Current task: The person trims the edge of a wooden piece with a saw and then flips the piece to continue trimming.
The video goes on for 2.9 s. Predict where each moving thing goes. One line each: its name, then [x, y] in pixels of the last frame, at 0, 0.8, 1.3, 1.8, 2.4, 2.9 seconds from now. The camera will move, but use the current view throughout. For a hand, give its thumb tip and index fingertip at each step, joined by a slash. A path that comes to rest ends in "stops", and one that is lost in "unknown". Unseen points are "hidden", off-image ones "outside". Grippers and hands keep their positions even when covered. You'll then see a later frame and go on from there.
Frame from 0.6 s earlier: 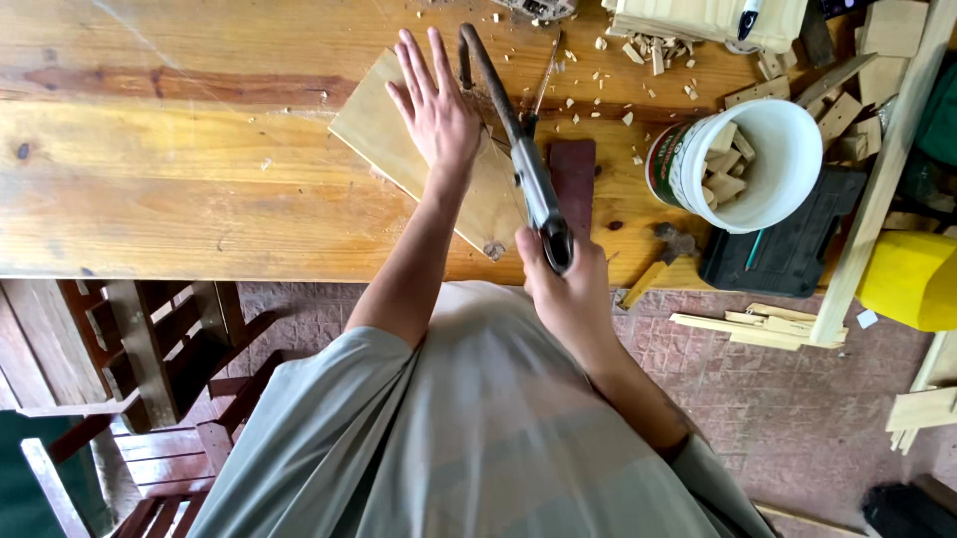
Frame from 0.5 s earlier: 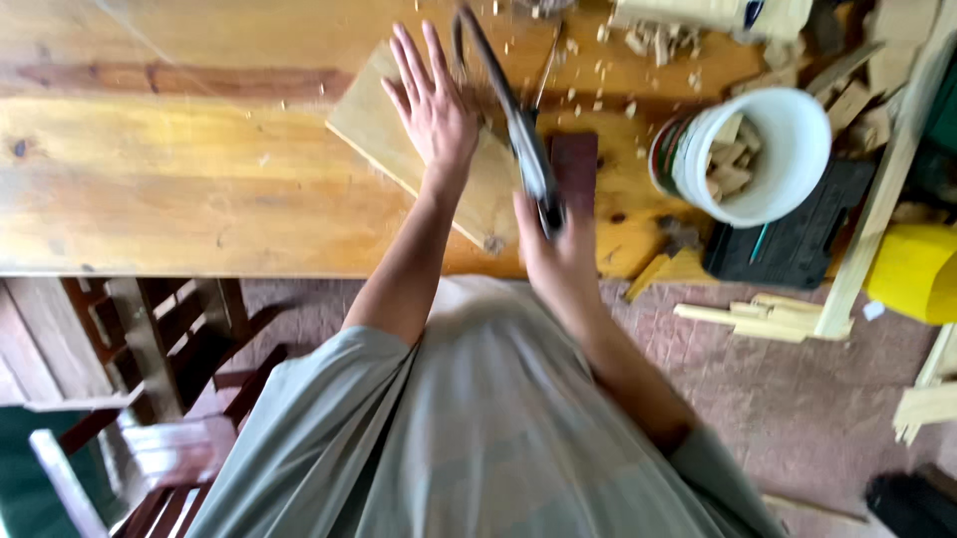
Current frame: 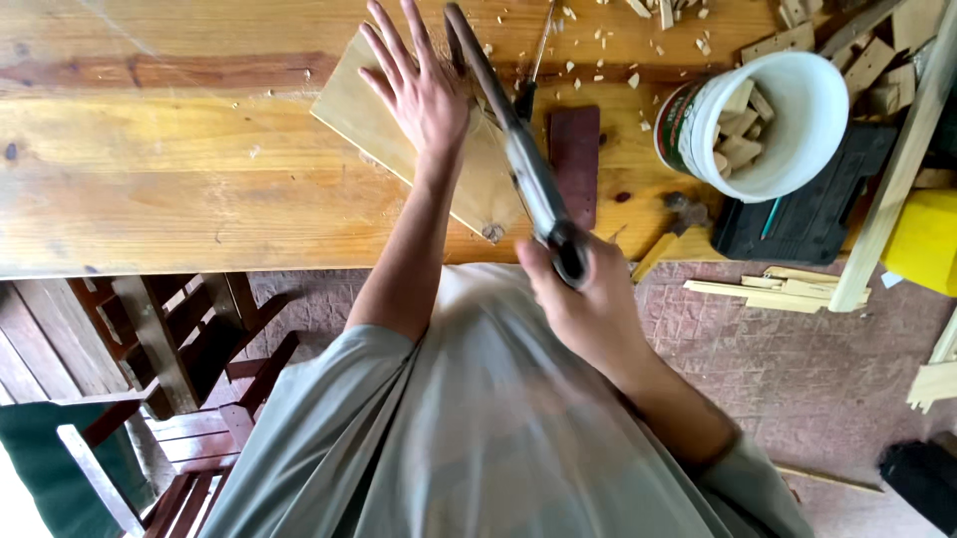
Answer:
hacksaw with gray and black handle: [516, 138] [506, 101] [500, 93] [529, 132] [497, 110] [493, 121]
right hand: [509, 221]/[536, 266] [508, 182]/[523, 219] [505, 194]/[521, 233] [519, 220]/[541, 261] [537, 216]/[539, 242] [510, 235]/[536, 258]

